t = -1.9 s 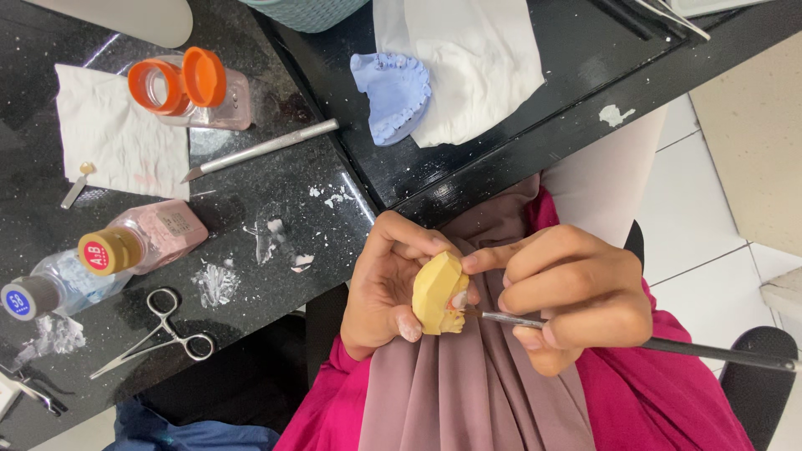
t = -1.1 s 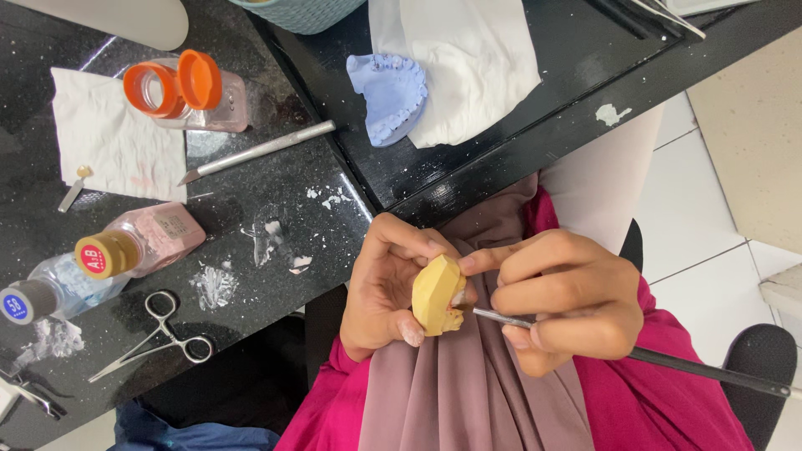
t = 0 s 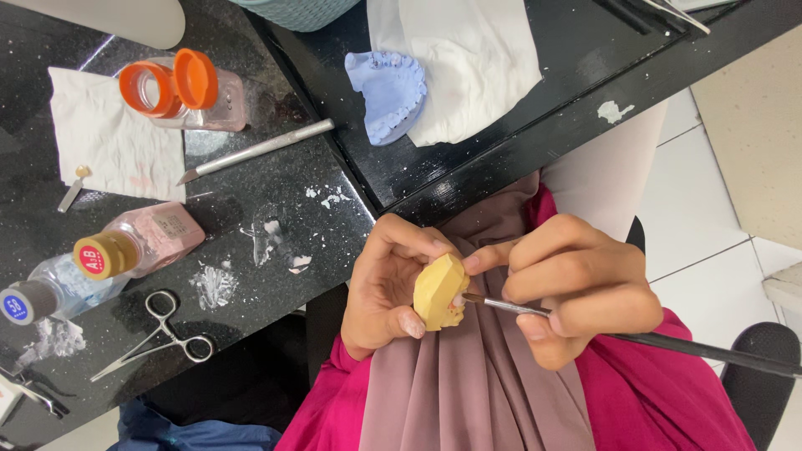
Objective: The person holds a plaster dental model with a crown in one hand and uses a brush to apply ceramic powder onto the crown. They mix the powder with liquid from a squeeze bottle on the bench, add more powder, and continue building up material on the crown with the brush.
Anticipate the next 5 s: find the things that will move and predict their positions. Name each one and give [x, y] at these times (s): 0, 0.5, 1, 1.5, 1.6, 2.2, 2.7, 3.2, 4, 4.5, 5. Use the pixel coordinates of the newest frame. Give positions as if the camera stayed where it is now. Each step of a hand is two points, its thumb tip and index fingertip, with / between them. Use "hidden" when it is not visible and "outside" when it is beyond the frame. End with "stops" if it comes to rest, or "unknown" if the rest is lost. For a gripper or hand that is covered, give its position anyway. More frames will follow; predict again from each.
black-handled ceramic brush: [633, 335] [631, 340] [632, 345] [628, 336] [626, 339] [631, 338] [640, 314] [626, 336] [631, 357] stops
left hand: [418, 324]/[433, 246] [423, 330]/[434, 247] [421, 334]/[434, 252] [410, 316]/[433, 242] [408, 316]/[432, 240] [407, 309]/[436, 238] [403, 309]/[428, 235] [407, 321]/[427, 235] [425, 334]/[422, 237] [426, 336]/[420, 240] [411, 323]/[424, 235]
right hand: [524, 292]/[564, 296] [517, 294]/[555, 299] [520, 297]/[559, 308] [515, 293]/[550, 299] [507, 291]/[540, 301] [507, 293]/[547, 304] [539, 286]/[590, 282] [493, 290]/[552, 295] [511, 289]/[564, 306] [500, 296]/[557, 308] [504, 298]/[559, 308]

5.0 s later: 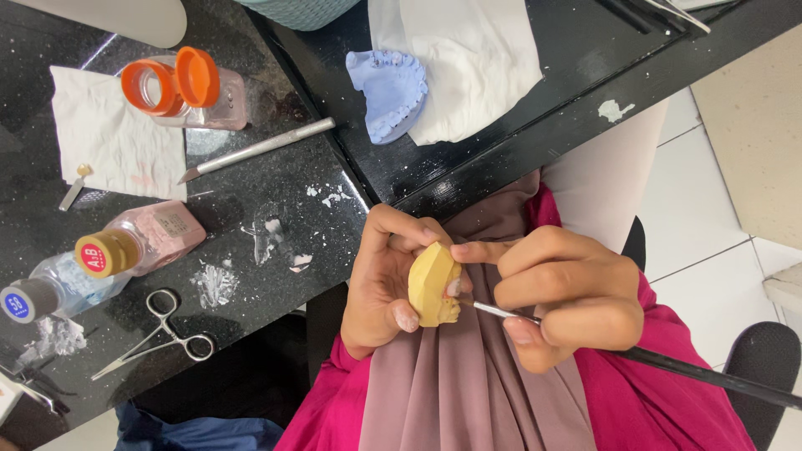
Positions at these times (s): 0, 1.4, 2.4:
yellow plaster dental model with crown: [434, 286] [421, 345] [432, 336]
black-handled ceramic brush: [633, 353] [515, 159] [473, 53]
left hand: [412, 321]/[424, 234] [397, 389]/[416, 293] [412, 382]/[425, 275]
right hand: [504, 296]/[560, 305] [454, 198]/[501, 174] [425, 178]/[431, 87]

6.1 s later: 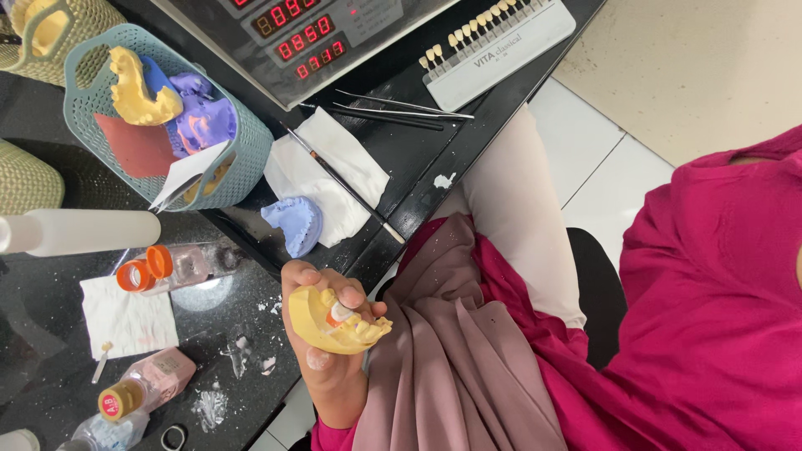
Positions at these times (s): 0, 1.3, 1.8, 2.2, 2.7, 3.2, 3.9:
yellow plaster dental model with crown: [333, 322] [326, 332] [286, 321] [283, 309] [246, 317] [258, 319] [258, 325]
silver craft knife: hidden hidden hidden hidden [305, 306] [263, 319] [261, 299]
left hand: [326, 349]/[313, 276] [314, 363]/[305, 286] [288, 345]/[263, 289] [284, 333]/[262, 281] [248, 344]/[232, 290] [271, 344]/[238, 302] [256, 358]/[246, 302]

